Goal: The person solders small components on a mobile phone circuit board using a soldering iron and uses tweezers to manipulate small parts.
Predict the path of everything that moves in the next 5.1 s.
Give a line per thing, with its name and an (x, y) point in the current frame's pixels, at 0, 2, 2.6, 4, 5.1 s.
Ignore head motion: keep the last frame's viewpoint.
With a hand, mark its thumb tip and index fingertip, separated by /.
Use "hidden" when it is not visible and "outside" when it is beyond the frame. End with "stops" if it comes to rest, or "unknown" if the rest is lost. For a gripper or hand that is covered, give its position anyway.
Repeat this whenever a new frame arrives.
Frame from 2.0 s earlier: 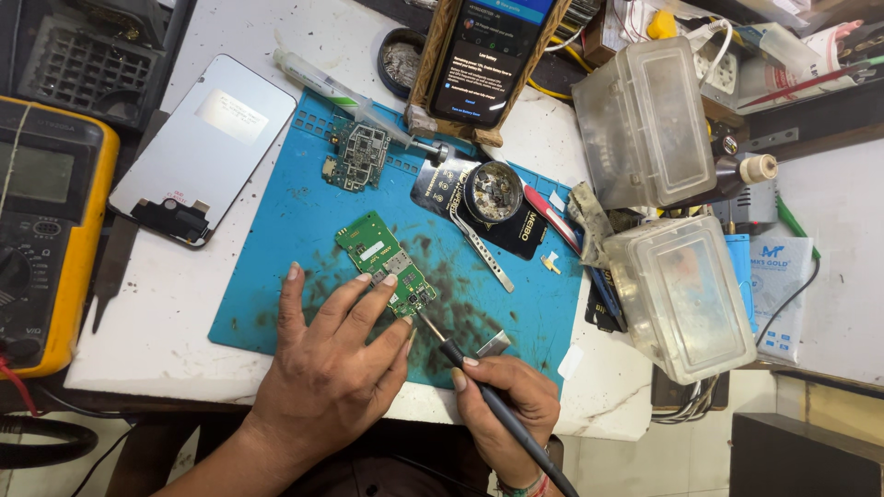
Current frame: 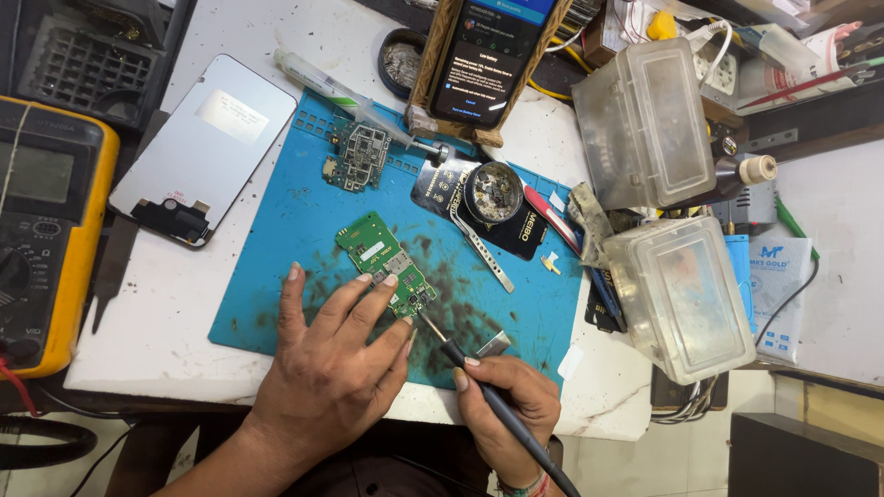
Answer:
soldering iron: (492, 399) (493, 395) (493, 395) (530, 441) (119, 138)
left hand: (407, 352)/(401, 327) (407, 352)/(401, 327) (406, 351)/(401, 326) (404, 355)/(399, 330) (224, 484)/(203, 485)
right hand: (460, 375)/(467, 363) (463, 370)/(469, 358) (462, 372)/(468, 359) (490, 372)/(492, 366) (167, 97)/(152, 51)

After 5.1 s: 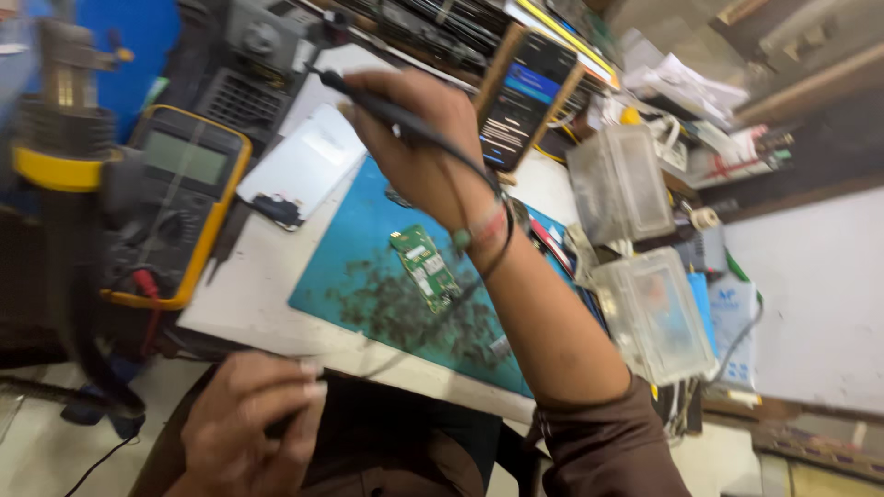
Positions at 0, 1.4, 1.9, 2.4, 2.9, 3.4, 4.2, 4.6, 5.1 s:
green circuit board: (425, 269) (425, 269) (425, 269) (424, 264) (443, 280) (443, 279) (440, 278) (442, 270) (437, 264)
soldering iron: (387, 110) (280, 17) (280, 17) hidden hidden hidden hidden hidden hidden
curved metal tweezers: (500, 258) (500, 258) (500, 258) (500, 258) (490, 246) (533, 239) (516, 244) (523, 280) (503, 293)
left hand: (320, 395)/(312, 386) (440, 332)/(435, 309) (438, 330)/(432, 300) (413, 310)/(445, 252) (452, 304)/(472, 241) (434, 302)/(452, 263) (428, 295)/(461, 264) (427, 292)/(461, 263) (501, 158)/(507, 94)
right hand: (347, 109)/(347, 81) (505, 144)/(581, 100) (509, 142)/(575, 106) (530, 168)/(555, 143) (496, 258)/(507, 253) (525, 219)/(529, 205) (509, 232)/(492, 230) (505, 273)/(502, 263) (485, 290)/(489, 279)

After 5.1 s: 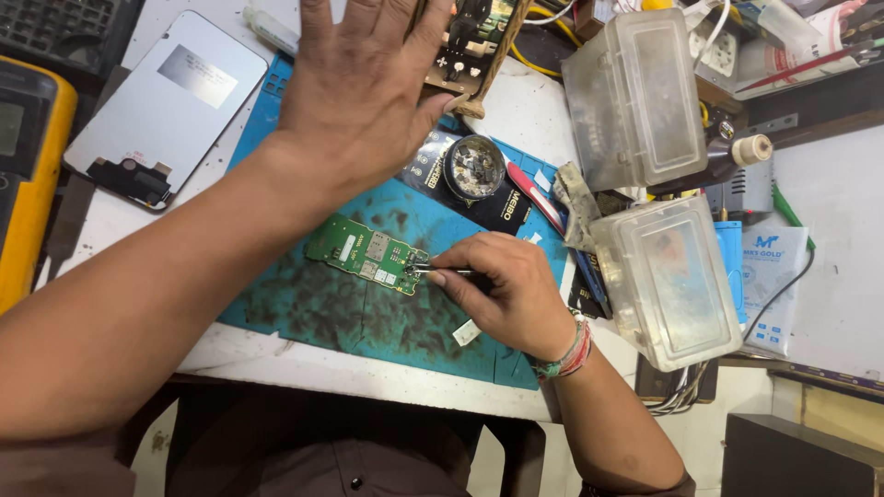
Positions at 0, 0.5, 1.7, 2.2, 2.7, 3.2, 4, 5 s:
green circuit board: (367, 254) (367, 254) (384, 264) (381, 265) (383, 264) (382, 263) (390, 269) (392, 269)
curved metal tweezers: (467, 272) (467, 273) (470, 277) (472, 278) (474, 277) (491, 248) (514, 78) (487, 89)
left hand: (445, 98)/outside (431, 123)/(441, 42) (376, 297)/(401, 245) stops
right hand: (435, 280)/(440, 266) (437, 279)/(442, 268) (447, 285)/(443, 271) (450, 284)/(445, 270) (452, 284)/(449, 271) (469, 252)/(468, 232) (499, 62)/(504, 67) (484, 91)/(478, 73)

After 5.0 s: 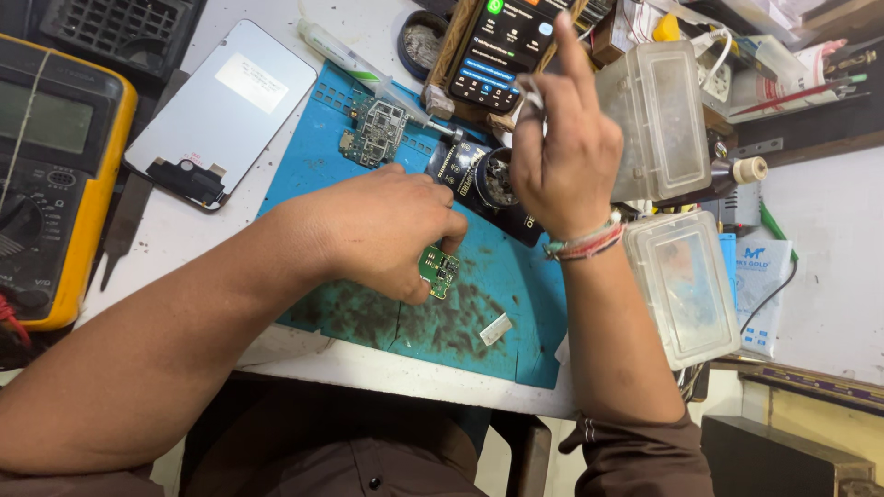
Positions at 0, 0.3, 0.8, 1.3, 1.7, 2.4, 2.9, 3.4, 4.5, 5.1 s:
curved metal tweezers: (537, 105) (549, 83) (487, 166) (523, 195) (511, 294) stops
left hand: (414, 298)/(444, 253) (416, 298)/(445, 253) (416, 297)/(441, 255) (415, 295)/(440, 253) (417, 297)/(442, 253) (415, 297)/(441, 255) (416, 298)/(441, 254) (464, 201)/(484, 158) (421, 190)/(467, 116) (444, 245)/(448, 206)
right hand: (535, 106)/(531, 89) (552, 91)/(542, 66) (491, 164)/(484, 145) (524, 192)/(507, 185) (482, 296)/(487, 287) (487, 302)/(485, 292) (487, 301)/(486, 291) (486, 300)/(485, 290) stops

